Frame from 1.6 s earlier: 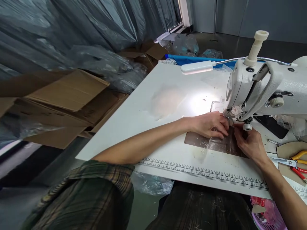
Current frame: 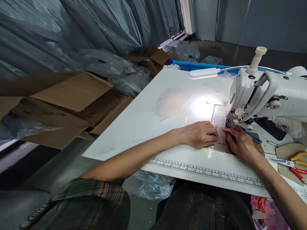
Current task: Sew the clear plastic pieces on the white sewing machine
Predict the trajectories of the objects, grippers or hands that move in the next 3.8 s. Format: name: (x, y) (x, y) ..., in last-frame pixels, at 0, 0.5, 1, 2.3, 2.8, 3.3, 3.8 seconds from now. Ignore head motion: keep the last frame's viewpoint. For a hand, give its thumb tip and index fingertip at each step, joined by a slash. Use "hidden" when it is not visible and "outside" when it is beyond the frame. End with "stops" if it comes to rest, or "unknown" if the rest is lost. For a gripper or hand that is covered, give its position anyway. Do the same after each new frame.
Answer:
left hand: (215, 142)/(216, 143) (219, 137)/(218, 139) (219, 137)/(218, 139) (218, 143)/(220, 130) (222, 134)/(221, 127) (222, 132)/(223, 125) (222, 131)/(224, 126)
right hand: (228, 134)/(222, 130) (232, 131)/(226, 128) (231, 136)/(223, 131) (230, 143)/(220, 139) (230, 142)/(221, 139) (230, 139)/(222, 135) (230, 139)/(222, 134)

